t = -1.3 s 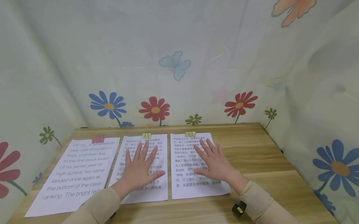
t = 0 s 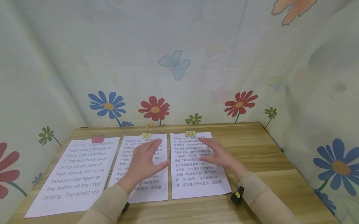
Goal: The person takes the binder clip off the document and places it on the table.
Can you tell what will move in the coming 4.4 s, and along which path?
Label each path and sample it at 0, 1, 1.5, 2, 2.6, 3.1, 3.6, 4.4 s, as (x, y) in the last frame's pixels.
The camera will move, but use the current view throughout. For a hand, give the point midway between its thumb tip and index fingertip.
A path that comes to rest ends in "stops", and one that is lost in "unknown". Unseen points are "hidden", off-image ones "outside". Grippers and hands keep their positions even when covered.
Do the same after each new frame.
left hand: (163, 150) (173, 149) (178, 147) (181, 144) (183, 142) (183, 141) unknown
right hand: (195, 147) (197, 135) (198, 132) (198, 132) (197, 134) (195, 135) (196, 135) (199, 132)

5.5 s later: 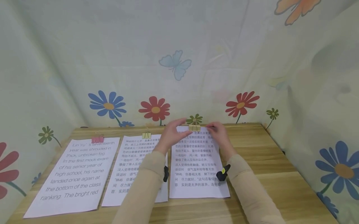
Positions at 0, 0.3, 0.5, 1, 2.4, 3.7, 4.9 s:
yellow binder clip: (195, 128) (194, 126) (194, 126) (192, 127) (192, 129) (191, 150) (186, 190)
left hand: (186, 124) (186, 120) (187, 118) (189, 121) (189, 124) (185, 145) (182, 184)

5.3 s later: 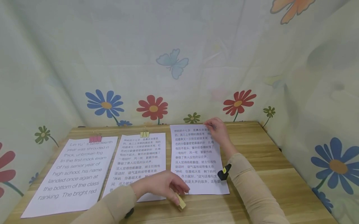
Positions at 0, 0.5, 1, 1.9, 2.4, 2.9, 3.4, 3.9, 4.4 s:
yellow binder clip: (181, 202) (180, 210) stops
white document with Chinese text: (196, 158) (197, 158) (196, 158) (205, 158) (219, 158) (233, 158) (246, 158) (252, 158) (252, 159)
left hand: (181, 194) (182, 199) (183, 197) (177, 174) (168, 167) (163, 165) (154, 160) (146, 157) (145, 158)
right hand: (202, 124) (202, 125) (202, 125) (209, 124) (220, 124) (233, 124) (243, 125) (250, 126) (250, 127)

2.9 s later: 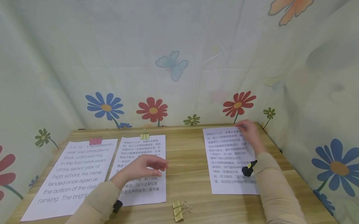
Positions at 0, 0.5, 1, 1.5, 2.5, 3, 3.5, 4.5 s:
white document with Chinese text: (233, 160) (246, 160) (252, 160) (253, 160) stops
left hand: (163, 167) (153, 162) (146, 160) (144, 161) (144, 160) (136, 151) (124, 145) (116, 145)
right hand: (233, 126) (243, 126) (250, 128) (250, 129) (246, 127) (239, 126) (227, 124) (202, 127)

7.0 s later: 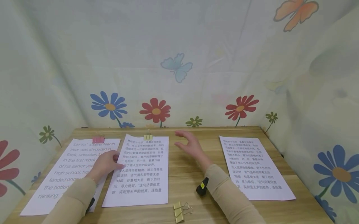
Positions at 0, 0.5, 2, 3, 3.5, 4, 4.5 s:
yellow binder clip: (148, 137) (149, 137) (162, 129) (169, 126) (174, 127) (191, 117) (197, 127)
white document with Chinese text: (141, 169) (141, 169) (150, 165) (153, 163) (156, 163) (155, 155) (159, 147)
left hand: (120, 159) (121, 159) (128, 151) (132, 147) (134, 146) (132, 142) (136, 139)
right hand: (172, 137) (171, 137) (166, 128) (169, 119) (173, 120) (190, 111) (199, 123)

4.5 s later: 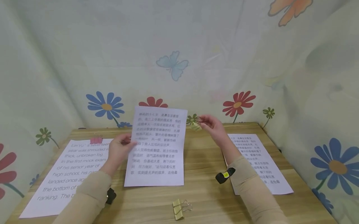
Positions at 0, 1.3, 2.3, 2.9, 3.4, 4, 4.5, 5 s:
yellow binder clip: (195, 124) (200, 185) (203, 201) stops
white document with Chinese text: (157, 146) (174, 145) (180, 153) (181, 156) (181, 156) (181, 160) stops
left hand: (134, 139) (150, 139) (157, 146) (158, 148) (158, 150) (158, 152) (155, 151) (145, 148)
right hand: (196, 120) (196, 175) (197, 189) (198, 187) (195, 179) (194, 175) (191, 172) (187, 167)

